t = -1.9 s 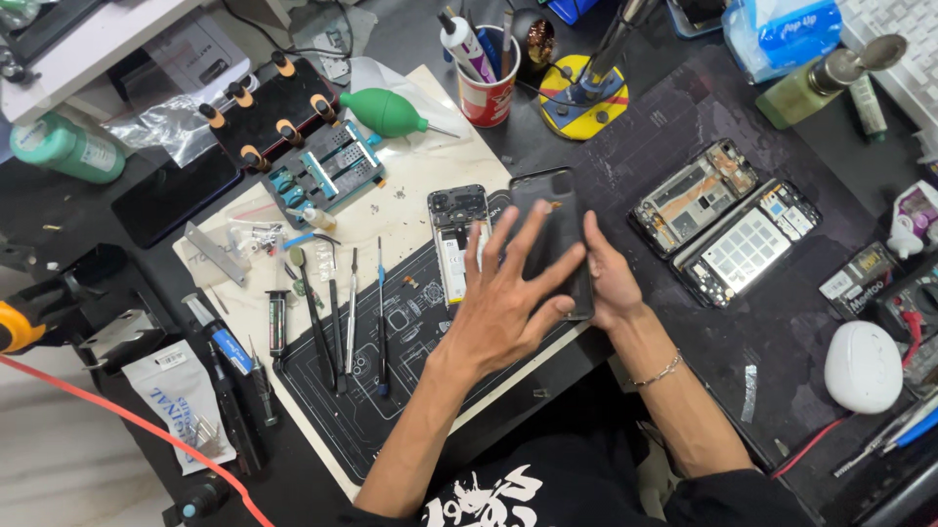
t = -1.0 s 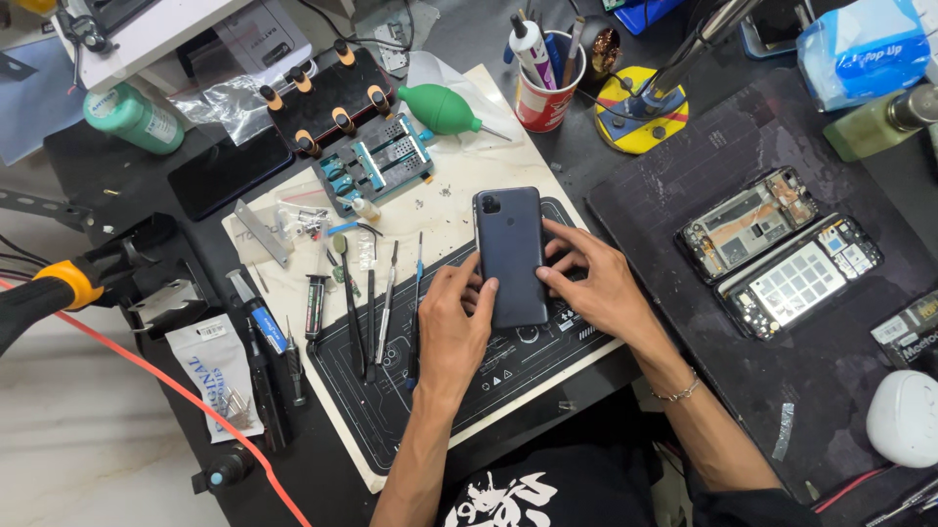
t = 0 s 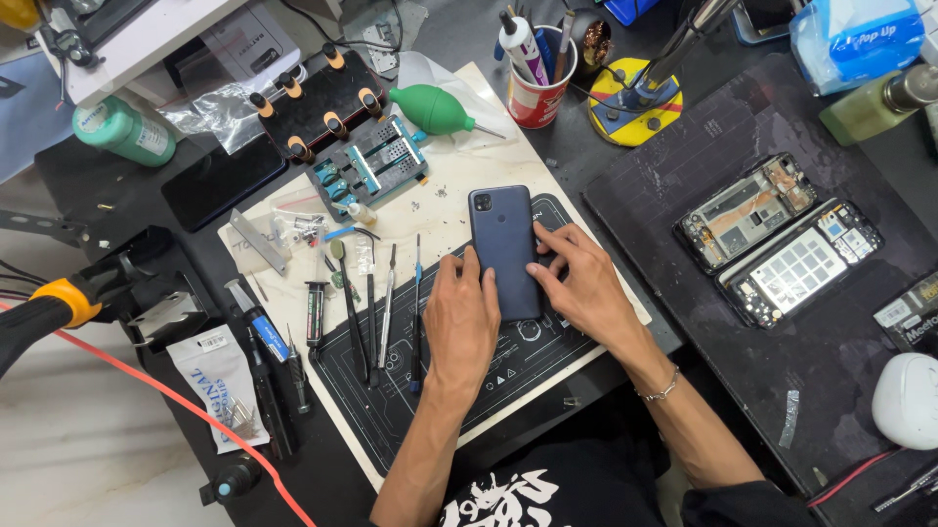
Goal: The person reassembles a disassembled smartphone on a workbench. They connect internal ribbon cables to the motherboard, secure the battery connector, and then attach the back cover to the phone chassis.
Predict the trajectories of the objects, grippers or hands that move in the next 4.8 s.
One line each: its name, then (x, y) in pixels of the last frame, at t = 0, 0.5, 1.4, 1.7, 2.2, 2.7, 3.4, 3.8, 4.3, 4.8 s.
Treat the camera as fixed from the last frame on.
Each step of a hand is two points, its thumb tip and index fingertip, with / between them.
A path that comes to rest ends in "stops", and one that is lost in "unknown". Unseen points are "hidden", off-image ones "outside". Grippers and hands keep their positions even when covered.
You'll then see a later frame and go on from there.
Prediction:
dark blue phone back cover: (506, 252) (505, 254) (525, 266) (525, 285) (528, 293) (530, 298) (556, 311) (554, 310) (543, 305) (543, 309)
left hand: (488, 272)/(471, 250) (485, 261)/(475, 256) (501, 273)/(492, 268) (483, 230)/(493, 238) (487, 234)/(498, 243) (488, 237)/(497, 248) (506, 260)/(499, 280) (509, 257)/(499, 285) (495, 251)/(500, 267) (502, 252)/(497, 271)
right hand: (532, 270)/(533, 224) (532, 271)/(532, 225) (555, 207)/(529, 221) (544, 225)/(526, 241) (543, 236)/(522, 249) (544, 239)/(536, 259) (541, 253)/(536, 272) (535, 257)/(538, 277) (533, 267)/(539, 286) (530, 276)/(535, 288)

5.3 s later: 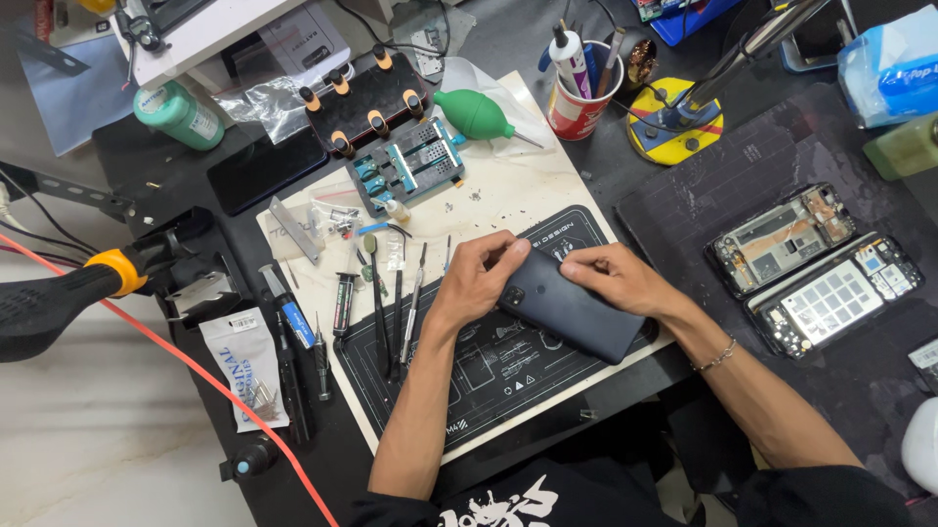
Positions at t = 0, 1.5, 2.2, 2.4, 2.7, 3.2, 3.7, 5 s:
dark blue phone back cover: (570, 305) (580, 279) (561, 257) (552, 253) (551, 254) (551, 254) (554, 256) (574, 253)
smartphone chassis: hidden hidden (555, 271) (549, 265) (549, 260) (551, 258) (554, 260) (572, 257)
left hand: (526, 246)/(524, 265) (529, 262)/(531, 246) (516, 249)/(518, 239) (523, 252)/(523, 240) (526, 257)/(527, 244) (537, 264)/(539, 246) stops
right hand: (564, 268)/(568, 290) (562, 246)/(547, 277) (577, 285)/(558, 253) (574, 273)/(557, 245) (576, 274)/(558, 247) (577, 274)/(557, 247) (576, 274)/(556, 249) (592, 270)/(583, 243)

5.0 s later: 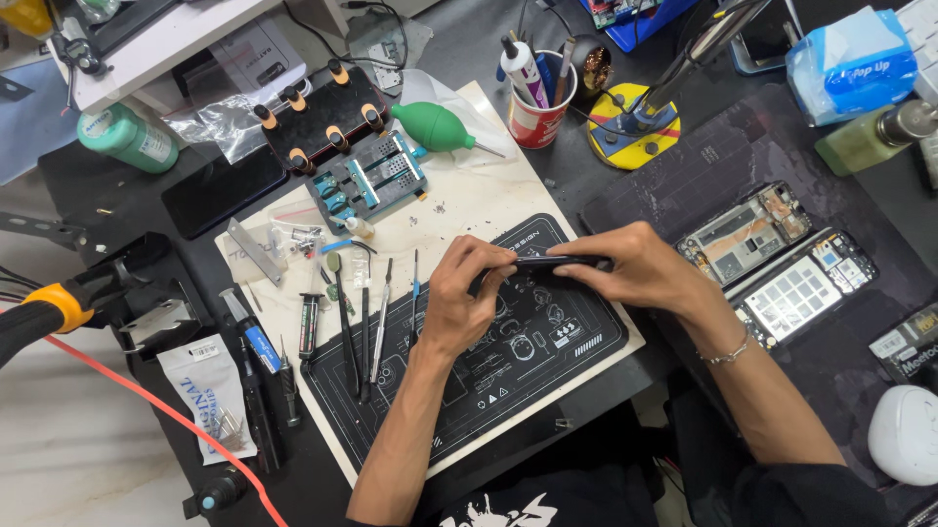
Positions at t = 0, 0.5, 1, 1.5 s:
dark blue phone back cover: (545, 261) (538, 263) (535, 268) (529, 251)
right hand: (564, 277)/(554, 250) (559, 273)/(551, 250) (557, 278)/(548, 257) (564, 256)/(557, 232)

